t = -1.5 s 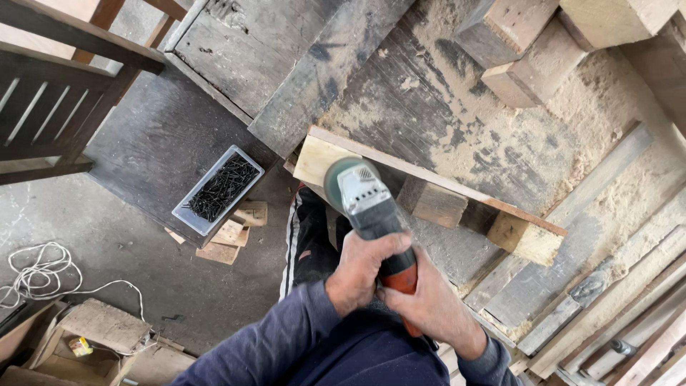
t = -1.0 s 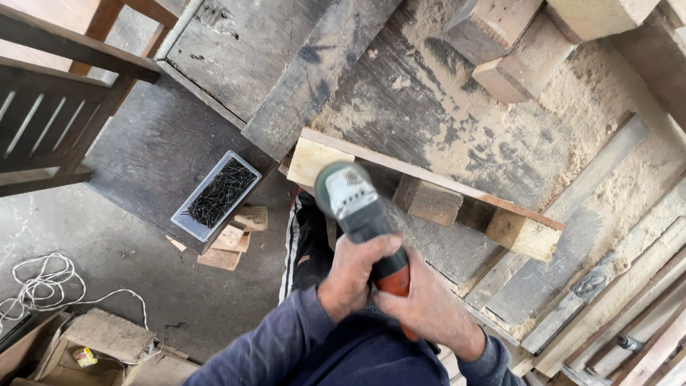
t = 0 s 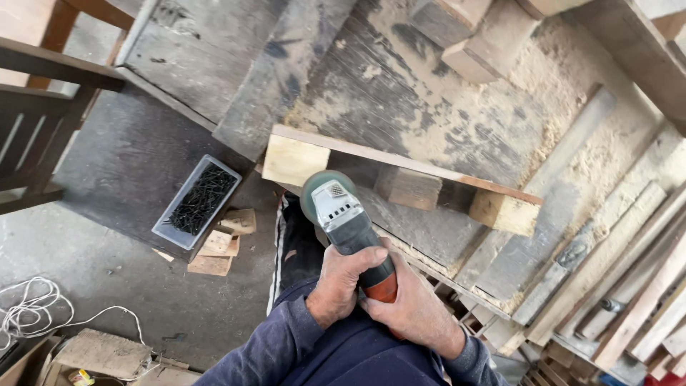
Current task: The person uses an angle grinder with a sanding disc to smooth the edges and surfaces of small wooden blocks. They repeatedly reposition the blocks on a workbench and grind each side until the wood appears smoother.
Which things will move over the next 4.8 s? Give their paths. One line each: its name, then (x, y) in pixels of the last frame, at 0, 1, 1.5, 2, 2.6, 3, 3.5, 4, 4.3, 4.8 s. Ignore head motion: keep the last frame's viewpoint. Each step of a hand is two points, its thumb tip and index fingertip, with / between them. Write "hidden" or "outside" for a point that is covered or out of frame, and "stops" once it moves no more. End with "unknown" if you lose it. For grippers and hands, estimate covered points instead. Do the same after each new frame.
angle grinder with sanding disc: (355, 240) (435, 267) (405, 270) (444, 274) (414, 241) (429, 250) (445, 252) (449, 244) (446, 243) (431, 237)
left hand: (382, 253)/(381, 241) (461, 292)/(454, 278) (432, 289)/(426, 270) (468, 302)/(465, 287) (444, 255)/(436, 246) (459, 269)/(452, 258) (474, 271)/(465, 259) (480, 264)/(468, 249) (473, 263)/(465, 250) (458, 257)/(453, 247)
right hand: (365, 302)/(379, 241) (420, 317)/(440, 288) (402, 320)/(427, 273) (428, 327)/(446, 308) (411, 299)/(426, 260) (424, 306)/(449, 265) (438, 307)/(450, 284) (441, 304)/(455, 284) (440, 299)/(459, 270) (431, 295)/(453, 251)

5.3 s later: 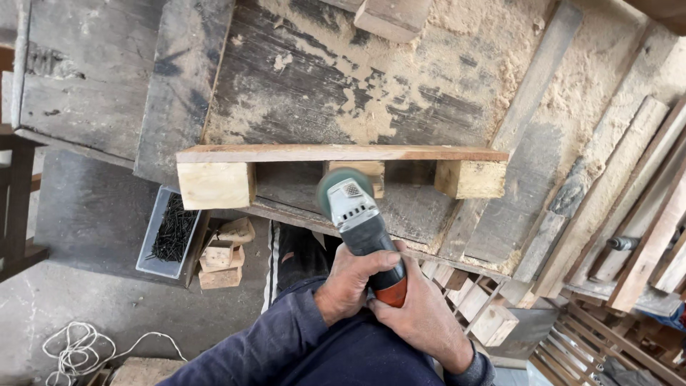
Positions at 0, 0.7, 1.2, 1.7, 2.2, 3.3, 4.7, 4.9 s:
angle grinder with sanding disc: (368, 241) (402, 244) (401, 242) (396, 260) (399, 242) (391, 243) (364, 255) (376, 263)
left hand: (392, 258)/(393, 245) (424, 267)/(422, 255) (426, 268)/(419, 255) (422, 273)/(417, 261) (421, 271)/(415, 257) (412, 275)/(407, 256) (384, 284)/(385, 273) (399, 284)/(400, 271)
right hand: (377, 305)/(405, 240) (389, 304)/(410, 272) (388, 309)/(408, 279) (386, 318)/(406, 284) (385, 305)/(410, 278) (377, 311)/(402, 288) (348, 319)/(373, 288) (365, 325)/(394, 274)

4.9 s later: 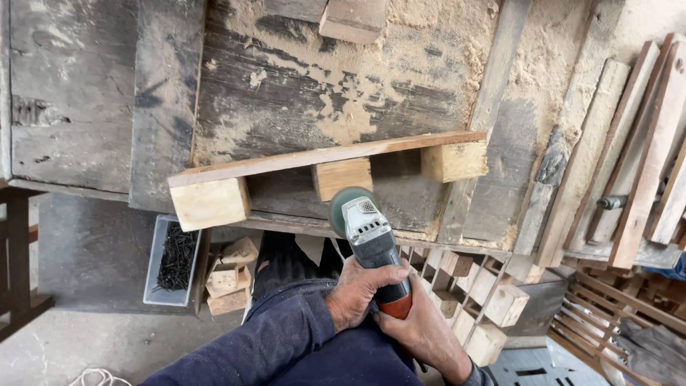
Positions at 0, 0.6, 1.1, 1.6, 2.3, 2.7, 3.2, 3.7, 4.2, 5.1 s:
angle grinder with sanding disc: (377, 254) (438, 196) (475, 184) (466, 196) (508, 194) (519, 189) (467, 184) (486, 182) (512, 183) (514, 201)
left hand: (401, 270)/(401, 258) (467, 204)/(460, 196) (506, 194)/(496, 185) (497, 205)/(492, 200) (541, 203)/(532, 195) (555, 198)/(545, 190) (506, 187)/(485, 180) (525, 184)/(509, 178) (548, 189)/(537, 183) (548, 212)/(534, 206)
right hand: (376, 314)/(396, 263) (461, 254)/(461, 205) (493, 238)/(498, 196) (475, 249)/(488, 210) (518, 241)/(530, 213) (533, 239)/(544, 200) (498, 237)/(486, 200) (514, 233)/(505, 191) (526, 233)/(530, 201) (524, 256)/(530, 228)

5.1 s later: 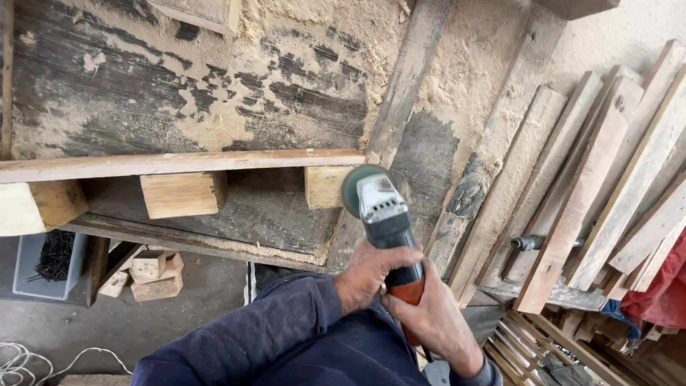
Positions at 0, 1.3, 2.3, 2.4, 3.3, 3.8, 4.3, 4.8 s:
angle grinder with sanding disc: (391, 236) (320, 252) (331, 260) (322, 274) (365, 249) (370, 258) (381, 248) (379, 241)
left hand: (414, 257)/(412, 245) (336, 279)/(339, 264) (344, 292)/(344, 278) (341, 295)/(342, 277) (385, 281)/(381, 266) (394, 278)/(390, 263) (403, 276)/(401, 263) (402, 265)/(399, 250)
right hand: (386, 300)/(409, 267) (296, 320)/(324, 289) (300, 324)/(333, 304) (296, 331)/(332, 294) (349, 315)/(373, 296) (363, 320)/(385, 286) (372, 317)/(392, 290) (372, 307)/(398, 280)

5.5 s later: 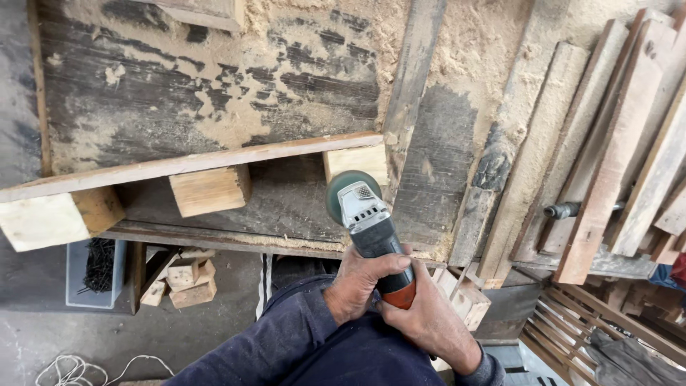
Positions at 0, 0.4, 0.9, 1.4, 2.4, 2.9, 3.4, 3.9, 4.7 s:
angle grinder with sanding disc: (377, 242) (366, 250) (407, 247) (384, 238) (372, 219) (384, 225) (394, 236) (389, 217) (373, 197)
left hand: (401, 260)/(397, 241) (392, 268)/(388, 252) (431, 268)/(426, 247) (415, 260)/(409, 242) (400, 240)/(393, 228) (410, 246)/(401, 227) (423, 250)/(410, 226) (417, 240)/(410, 224) (402, 210)/(403, 201)
right hand: (382, 306)/(409, 244) (373, 306)/(394, 246) (404, 299)/(428, 252) (388, 303)/(407, 261) (378, 288)/(395, 250) (386, 295)/(408, 263) (392, 299)/(415, 255) (393, 288)/(412, 254) (394, 262)/(412, 214)

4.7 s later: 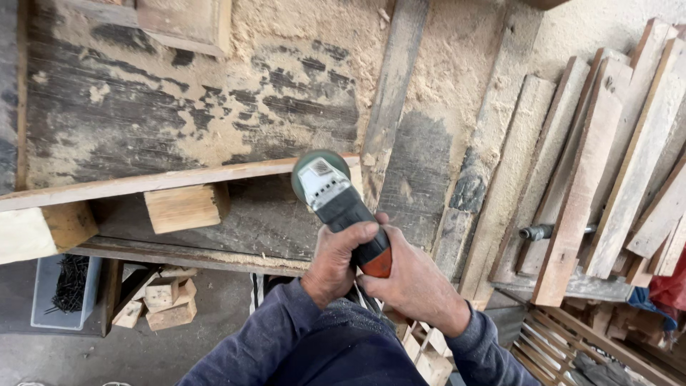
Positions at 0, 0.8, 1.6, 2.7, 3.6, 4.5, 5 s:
angle grinder with sanding disc: (347, 217) (398, 232) (410, 251) (432, 259) (388, 197) (286, 170) (328, 189)
wooden plank with three attached blocks: (179, 193) (179, 193) (179, 193) (179, 193) (179, 193) (179, 193) (221, 173)
left hand: (374, 230)/(377, 221) (422, 253)/(419, 241) (434, 272)/(428, 258) (456, 278)/(451, 264) (389, 300)/(359, 219) (247, 270)/(244, 218) (252, 167)/(250, 168)
right hand: (366, 281)/(387, 235) (395, 296)/(413, 267) (405, 310)/(422, 279) (420, 316)/(438, 286) (380, 214)/(378, 189) (292, 174)/(286, 164) (324, 196)/(328, 167)

